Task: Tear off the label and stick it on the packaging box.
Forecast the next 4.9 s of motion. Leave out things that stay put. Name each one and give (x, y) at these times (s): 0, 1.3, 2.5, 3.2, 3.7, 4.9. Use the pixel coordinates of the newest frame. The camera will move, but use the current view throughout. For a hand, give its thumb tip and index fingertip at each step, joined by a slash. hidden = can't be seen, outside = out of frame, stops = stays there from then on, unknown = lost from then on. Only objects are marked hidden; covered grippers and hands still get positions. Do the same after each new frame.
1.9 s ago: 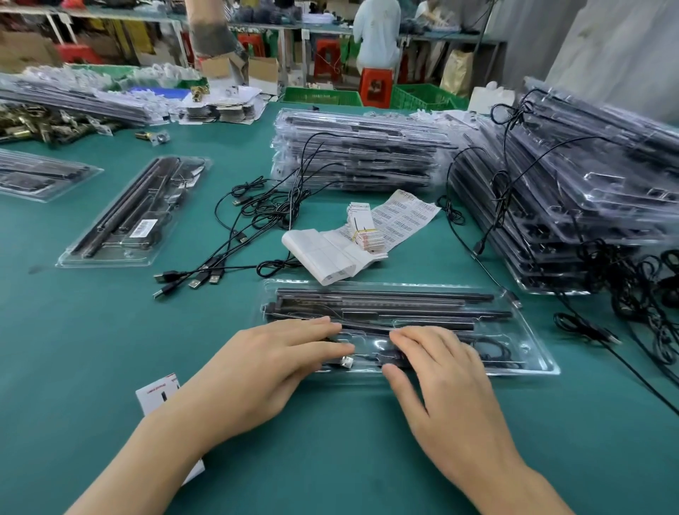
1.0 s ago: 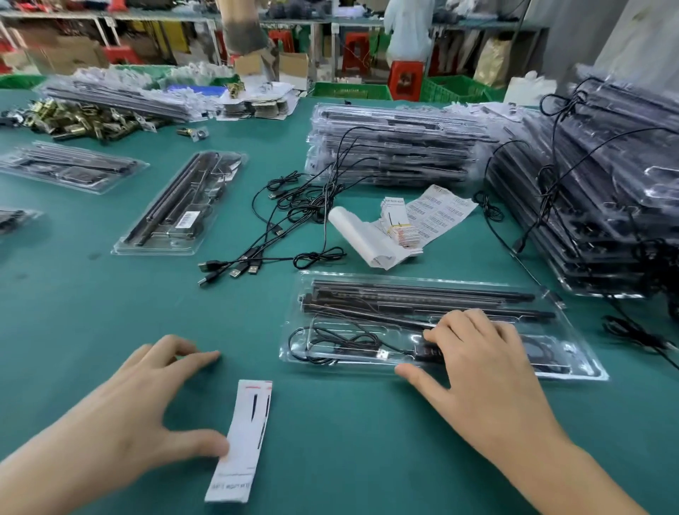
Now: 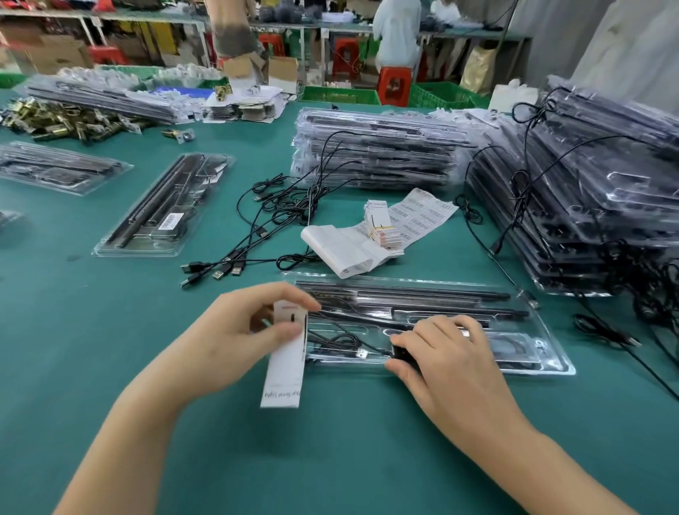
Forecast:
small white instruction card: (285, 355) (277, 308) (282, 386) (265, 363) (280, 364) (275, 337)
left hand: (297, 325)/(315, 308) (275, 276)/(280, 255) (269, 344)/(280, 334) (243, 345)/(230, 331) (264, 358)/(249, 356) (258, 335)/(263, 341)
right hand: (393, 357)/(403, 349) (331, 348)/(350, 348) (323, 340)/(338, 347) (323, 337)/(339, 347) (322, 339)/(341, 347) (328, 332)/(344, 344)

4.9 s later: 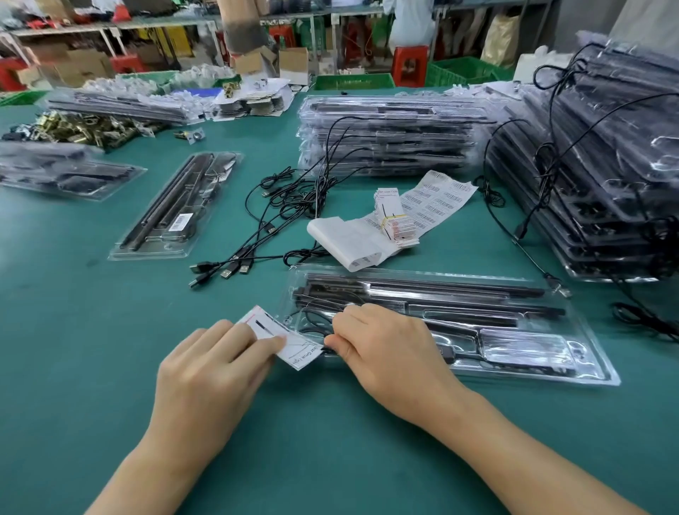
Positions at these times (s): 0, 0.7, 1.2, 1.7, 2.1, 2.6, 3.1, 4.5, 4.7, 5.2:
small white instruction card: (279, 338) (303, 337) (316, 325) (316, 329) (315, 335) (319, 336) stops
left hand: (261, 336)/(268, 341) (316, 390)/(305, 348) (347, 360)/(344, 338) (301, 381)/(315, 349) (265, 348)/(272, 345) (297, 334)/(282, 321) (263, 354)/(268, 349) (277, 342)/(290, 329) (292, 350)/(293, 335) (287, 361)/(292, 347)
right hand: (333, 331)/(351, 343) (330, 329)/(349, 342) (334, 323)/(349, 337) (331, 332)/(350, 343) (329, 340)/(348, 346) (318, 370)/(320, 326) (322, 354)/(339, 348) (328, 337)/(344, 345) (328, 340)/(344, 347) (327, 343)/(344, 348)

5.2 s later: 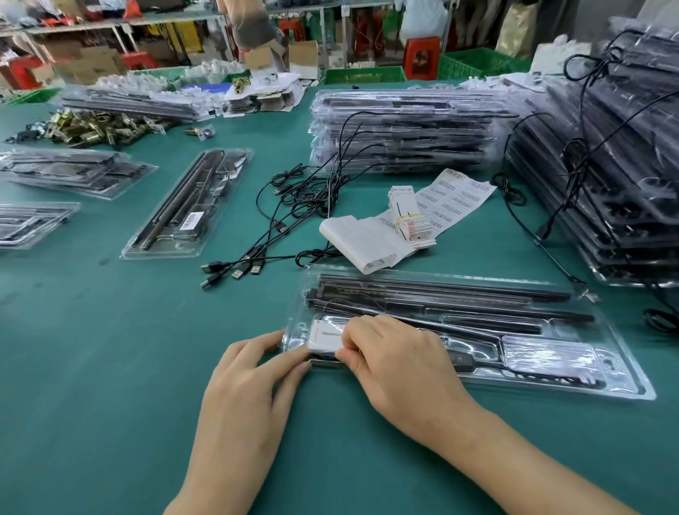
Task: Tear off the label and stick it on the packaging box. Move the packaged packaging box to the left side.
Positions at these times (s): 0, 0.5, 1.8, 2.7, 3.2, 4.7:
clear plastic package with black lamp parts: (459, 332) (459, 334) (457, 329) (440, 329) (433, 337) (410, 363)
small white instruction card: (334, 337) (335, 337) (338, 346) (360, 356) (364, 359) (317, 321)
left hand: (300, 366)/(305, 351) (303, 321)/(291, 319) (310, 337)/(291, 337) (350, 383)/(368, 343) (357, 391)/(364, 368) (332, 286)/(328, 288)
right hand: (341, 349)/(359, 354) (342, 353)/(359, 359) (339, 369)/(333, 338) (408, 360)/(380, 330) (439, 388)/(444, 353) (414, 342)/(422, 335)

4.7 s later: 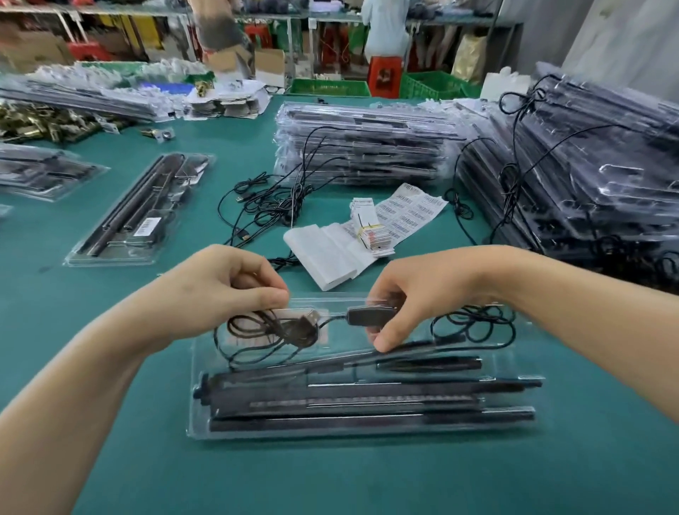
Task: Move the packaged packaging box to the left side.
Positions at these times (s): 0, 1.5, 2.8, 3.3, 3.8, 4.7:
clear plastic package with black lamp parts: (366, 366) (374, 371) (390, 378) (380, 379) stops
small white instruction card: (278, 329) (287, 327) (300, 334) (295, 336) (292, 336) (296, 332)
left hand: (292, 295)/(289, 297) (233, 316)/(235, 339) (262, 313)/(250, 327) (262, 315)/(239, 331) (252, 296)/(242, 322) (237, 335)/(245, 332)
right hand: (370, 347)/(377, 340) (374, 342)/(385, 340) (311, 316)/(311, 324) (331, 323)/(327, 326) (294, 313)/(312, 324) (265, 299)/(279, 313)

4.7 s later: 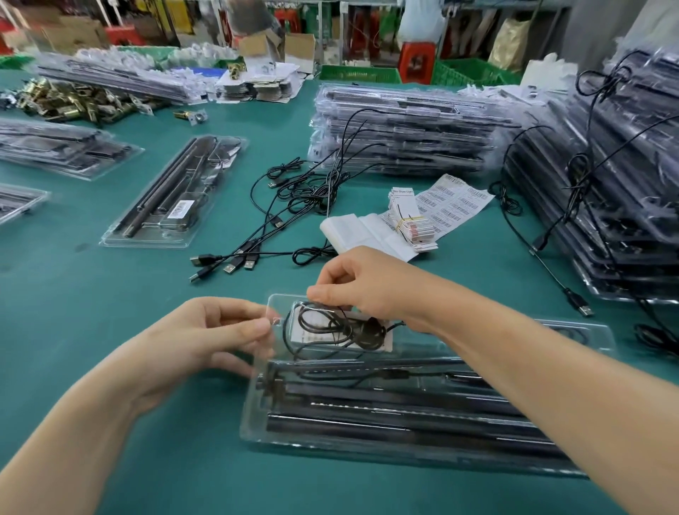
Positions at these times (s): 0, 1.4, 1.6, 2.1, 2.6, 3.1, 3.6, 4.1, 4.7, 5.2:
clear plastic package with black lamp parts: (430, 385) (341, 381) (341, 382) (351, 377) (345, 377) (344, 380) stops
small white instruction card: (341, 328) (258, 345) (262, 345) hidden hidden hidden (270, 338) stops
long white barcode label sheet: (403, 223) (403, 223) (403, 223) (403, 223) (403, 223) (403, 223) (415, 224) (381, 235) (371, 231) (383, 227)
left hand: (276, 326)/(282, 323) (197, 334)/(208, 317) (198, 342)/(215, 321) (290, 316)/(298, 279) (294, 317)/(296, 274) (422, 178)/(408, 135) (351, 255)/(360, 217) (329, 257)/(325, 227) (352, 294)/(353, 272) (359, 294)/(364, 262)
right hand: (304, 289)/(318, 306) (449, 345)/(439, 314) (447, 346)/(438, 313) (447, 346)/(438, 314) (359, 350)/(346, 301) (330, 367)/(320, 310) (377, 306)/(376, 312) (376, 290)/(384, 266) (376, 269)/(374, 275) (367, 280)/(368, 271)

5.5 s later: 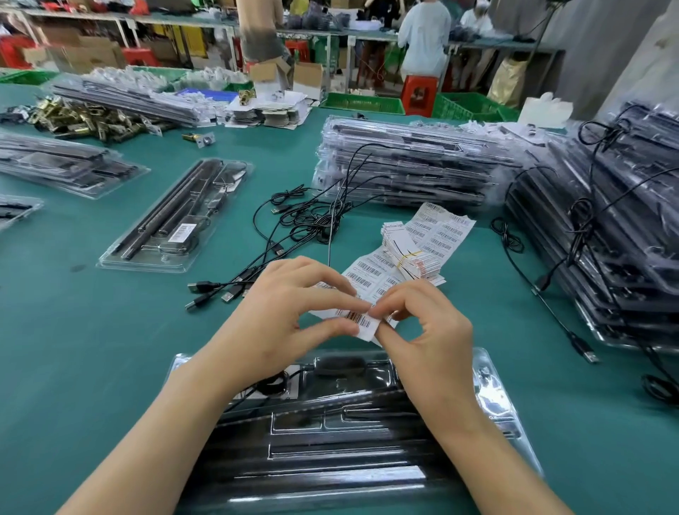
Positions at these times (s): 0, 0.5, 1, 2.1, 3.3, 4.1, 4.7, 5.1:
long white barcode label sheet: (390, 271) (393, 270) (394, 273) (401, 269) (439, 251) stops
small barcode sticker: (363, 323) (352, 324) (349, 331) (348, 316) (426, 333) (413, 308) (432, 363) (431, 364)
left hand: (362, 321)/(370, 306) (363, 333)/(360, 317) (369, 335)/(363, 329) (357, 301)/(358, 294) (402, 317)/(405, 338) (396, 310)/(395, 306) (404, 356)/(418, 351) (410, 374)/(423, 366)
right hand: (369, 323)/(373, 318) (358, 324)/(373, 322) (370, 326)/(379, 328) (425, 284)/(432, 277) (438, 322)/(442, 320) (422, 319)/(421, 325) (445, 349)/(455, 366) (444, 351)/(457, 369)

